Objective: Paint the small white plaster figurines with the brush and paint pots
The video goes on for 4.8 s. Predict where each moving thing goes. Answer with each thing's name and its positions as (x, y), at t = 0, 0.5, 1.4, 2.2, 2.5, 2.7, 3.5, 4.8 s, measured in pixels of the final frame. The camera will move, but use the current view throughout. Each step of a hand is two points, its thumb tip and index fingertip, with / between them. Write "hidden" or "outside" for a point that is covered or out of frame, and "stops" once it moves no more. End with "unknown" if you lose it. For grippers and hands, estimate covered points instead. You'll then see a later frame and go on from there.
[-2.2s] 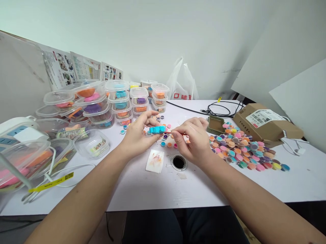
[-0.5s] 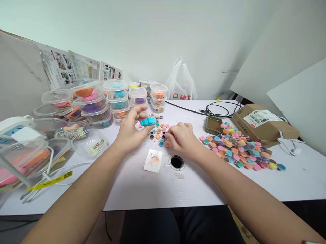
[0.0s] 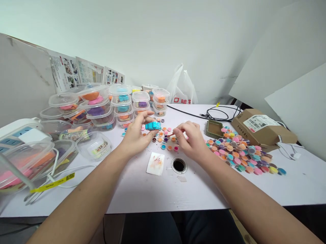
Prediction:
turquoise and white plaster figurine: (153, 126) (158, 131) (157, 130) (157, 129) (157, 132) (158, 133) (169, 149) (162, 155)
thin red paintbrush: (173, 134) (174, 132) (173, 131) (173, 132) (183, 124) (187, 121) (189, 121) (175, 137)
left hand: (157, 131)/(153, 115) (165, 136)/(161, 117) (164, 135)/(159, 117) (163, 134)/(158, 116) (161, 137)/(160, 119) (164, 138)/(161, 120) (173, 154)/(173, 133) (165, 160)/(162, 153)
right hand: (173, 130)/(175, 137) (175, 132)/(172, 134) (174, 132)/(172, 134) (173, 134)/(172, 135) (191, 123)/(184, 128) (197, 118)/(188, 123) (197, 120)/(185, 122) (174, 131)/(177, 141)

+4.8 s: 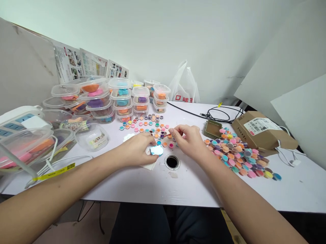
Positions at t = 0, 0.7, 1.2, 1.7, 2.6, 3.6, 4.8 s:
thin red paintbrush: (170, 134) (164, 138) (160, 141) (162, 141) (164, 144) (161, 144) (164, 138)
right hand: (169, 128)/(172, 138) (162, 137)/(164, 143) (161, 139)/(162, 146) (162, 136)/(164, 144) (165, 135)/(165, 143) (159, 133)/(164, 144) (163, 129)/(167, 139)

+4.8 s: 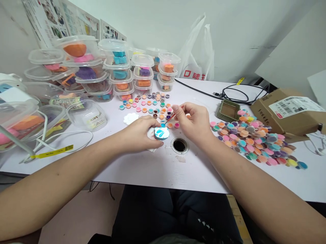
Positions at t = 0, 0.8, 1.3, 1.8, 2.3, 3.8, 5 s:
thin red paintbrush: (172, 117) (168, 119) (166, 119) (166, 120) (167, 121) (173, 117) (175, 118)
left hand: (161, 142)/(162, 132) (162, 141)/(160, 129) (161, 141)/(156, 131) (161, 140)/(155, 130) (162, 138)/(156, 132) (162, 138)/(155, 132) (187, 237)/(174, 238)
right hand: (171, 105)/(174, 118) (168, 106)/(169, 119) (167, 106)/(168, 119) (166, 107)/(167, 120) (166, 110)/(168, 121) (177, 102)/(177, 116) (177, 106)/(176, 119)

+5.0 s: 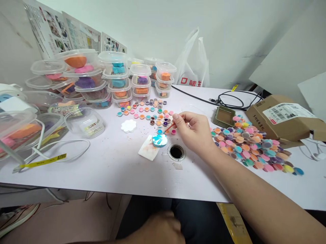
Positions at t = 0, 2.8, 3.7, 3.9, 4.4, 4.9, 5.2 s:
thin red paintbrush: (171, 125) (180, 127) (168, 129) (168, 132) (168, 136) (170, 132) (170, 139)
right hand: (172, 115)/(172, 126) (187, 115)/(182, 128) (177, 129)/(170, 130) (175, 130)/(168, 133) (170, 137)/(164, 139) (173, 134)/(167, 135) (170, 139)/(164, 141)

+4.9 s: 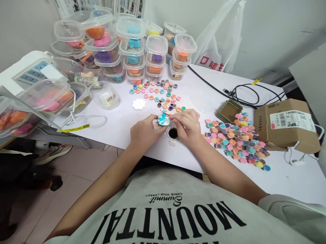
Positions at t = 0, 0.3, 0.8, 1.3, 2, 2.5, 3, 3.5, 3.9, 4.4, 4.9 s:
right hand: (174, 120)/(169, 120) (170, 123)/(165, 123) (171, 121)/(166, 121) (170, 123)/(164, 123) (170, 122)/(165, 122) (174, 119)/(169, 120) (171, 121)/(166, 122) (171, 118)/(168, 120) (169, 110)/(167, 116) (173, 110)/(170, 116) (170, 113)/(168, 119)

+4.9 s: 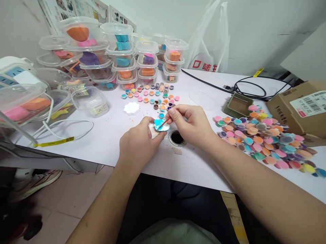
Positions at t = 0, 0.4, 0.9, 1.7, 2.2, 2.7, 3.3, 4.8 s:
thin red paintbrush: (166, 122) (167, 122) (172, 119) (170, 118) (166, 122) (168, 117) (165, 121) (167, 127)
right hand: (168, 107)/(167, 119) (171, 108)/(170, 119) (173, 108)/(172, 119) (174, 106)/(171, 117) (168, 108)/(167, 118) (168, 105)/(168, 115) (165, 115)/(162, 119) (166, 132)/(160, 134)

